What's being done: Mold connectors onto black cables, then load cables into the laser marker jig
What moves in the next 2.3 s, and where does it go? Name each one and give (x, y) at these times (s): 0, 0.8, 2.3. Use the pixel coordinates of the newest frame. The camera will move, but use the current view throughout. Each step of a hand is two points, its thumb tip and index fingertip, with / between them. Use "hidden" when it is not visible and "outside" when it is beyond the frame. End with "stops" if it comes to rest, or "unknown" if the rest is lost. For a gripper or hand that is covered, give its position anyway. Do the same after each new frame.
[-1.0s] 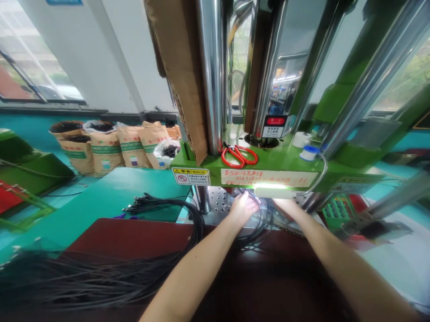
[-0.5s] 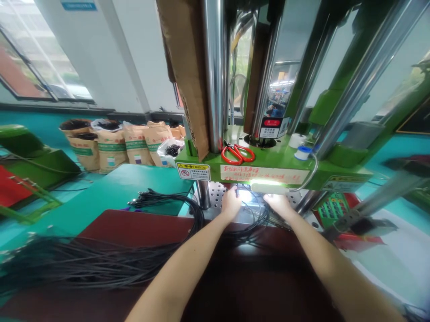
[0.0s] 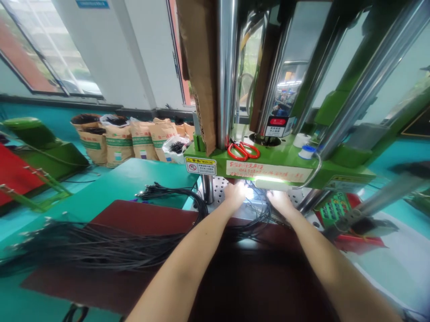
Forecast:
left hand: (249, 186)/(247, 188) (249, 189)/(252, 188) (257, 193)/(256, 184)
right hand: (269, 191)/(267, 192) (266, 188)/(261, 189) (259, 193)/(259, 191)

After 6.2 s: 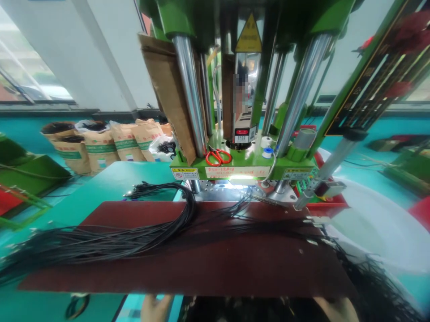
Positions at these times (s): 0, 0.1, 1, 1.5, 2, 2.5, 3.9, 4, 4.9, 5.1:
bunch of black cables with metal plugs: (286, 229) (286, 229) (286, 229) (279, 224) (293, 219) (306, 234) (297, 308) (296, 309) (250, 267) (251, 268)
metal connector jig bar: hidden hidden hidden hidden hidden hidden hidden hidden (265, 208) (272, 219)
left hand: (172, 283)/(166, 278) (171, 283)/(164, 277) outside/(230, 297) (270, 227)/(267, 224) (278, 221)/(273, 226) (286, 234)/(278, 237) (299, 285)/(299, 304) (297, 280)/(298, 299) (261, 241)/(258, 248) (267, 243)/(261, 248)
right hand: (315, 286)/(317, 274) (314, 287)/(317, 278) (319, 293)/(317, 286) (333, 303)/(329, 279) (383, 296)/(372, 276) (333, 234)/(311, 239) (295, 250)/(277, 236) (288, 257)/(270, 238) (275, 215)/(272, 212) (284, 236)/(280, 236)

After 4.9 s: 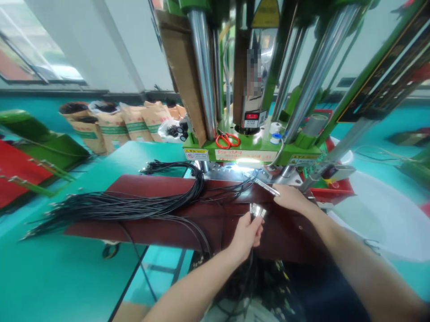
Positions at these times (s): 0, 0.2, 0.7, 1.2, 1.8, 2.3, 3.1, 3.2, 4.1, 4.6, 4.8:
bunch of black cables with metal plugs: (253, 231) (255, 232) (267, 239) (258, 230) (265, 235) (259, 231) (261, 238) stops
metal connector jig bar: (270, 189) (276, 198) (287, 207) (287, 209) (278, 206) (284, 207) (278, 210) (283, 210) (276, 214) stops
left hand: (264, 214)/(261, 221) (269, 216)/(264, 221) (289, 232)/(285, 233) (276, 214)/(273, 219) (287, 225)/(275, 229) (271, 207)/(268, 215) (273, 211)/(272, 221) (260, 200)/(264, 208) (269, 209)/(266, 219) (267, 208)/(261, 223) (267, 208)/(259, 226)
right hand: (279, 196)/(276, 193) (286, 213)/(282, 213) (297, 219)/(287, 210) (295, 221)/(288, 210) (288, 223)/(283, 211) (293, 221)/(288, 211) (288, 224)/(280, 212) (292, 223)/(285, 211) (286, 228)/(280, 214) stops

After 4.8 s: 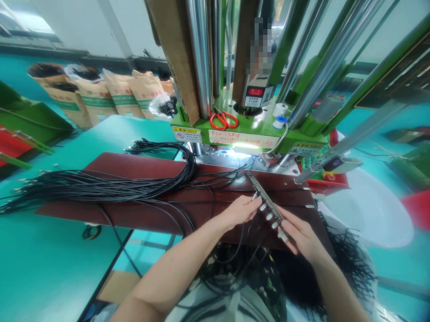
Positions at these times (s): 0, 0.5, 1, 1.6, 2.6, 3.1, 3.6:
bunch of black cables with connectors: (228, 176) (228, 176) (228, 176) (228, 176) (237, 174) (239, 175) (241, 177)
bunch of black cables with metal plugs: (251, 225) (251, 227) (249, 229) (251, 227) (261, 208) stops
metal connector jig bar: (270, 205) (270, 205) (269, 207) (267, 208) (280, 201) stops
left hand: (262, 198)/(251, 215) (255, 191)/(249, 208) (258, 195)/(244, 212) (257, 190)/(247, 204) (249, 155)/(252, 157) unknown
right hand: (281, 219)/(273, 207) (282, 220)/(275, 206) (282, 222)/(273, 208) (279, 222)/(273, 207) (290, 200)/(288, 201) stops

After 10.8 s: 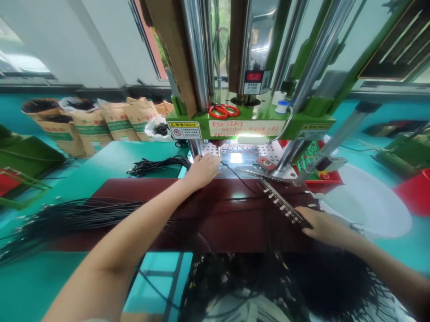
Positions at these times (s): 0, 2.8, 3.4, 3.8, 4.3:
bunch of black cables with metal plugs: (270, 219) (247, 181) stops
metal connector jig bar: (285, 203) (246, 152) (245, 154) hidden hidden
left hand: (219, 170)/(220, 162) (238, 158)/(230, 151) (231, 159)/(230, 153) (236, 153)/(234, 151) (236, 153)/(236, 151)
right hand: (308, 229)/(294, 218) (252, 154)/(253, 157) (256, 153)/(254, 156) (250, 154)/(250, 152) (251, 153)/(249, 152)

